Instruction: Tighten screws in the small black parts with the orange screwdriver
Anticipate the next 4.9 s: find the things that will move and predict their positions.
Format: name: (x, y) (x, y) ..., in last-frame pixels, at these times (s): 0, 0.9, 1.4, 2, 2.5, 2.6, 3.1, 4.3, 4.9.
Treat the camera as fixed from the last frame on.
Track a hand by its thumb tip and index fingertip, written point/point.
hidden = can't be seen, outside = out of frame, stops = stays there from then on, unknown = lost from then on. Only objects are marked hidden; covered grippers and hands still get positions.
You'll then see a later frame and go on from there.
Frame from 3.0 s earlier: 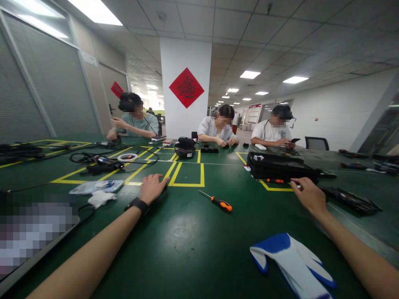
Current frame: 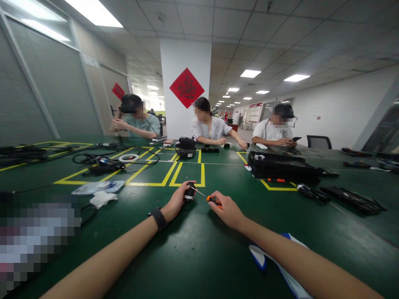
left hand: (190, 185)/(196, 182) (193, 180)/(194, 183) (197, 184)/(197, 184) (196, 182)/(197, 182) (193, 179)/(197, 181) (194, 180)/(197, 182) (198, 185)/(199, 184) stops
right hand: (211, 202)/(210, 199) (213, 194)/(212, 193) (216, 196)/(213, 196) stops

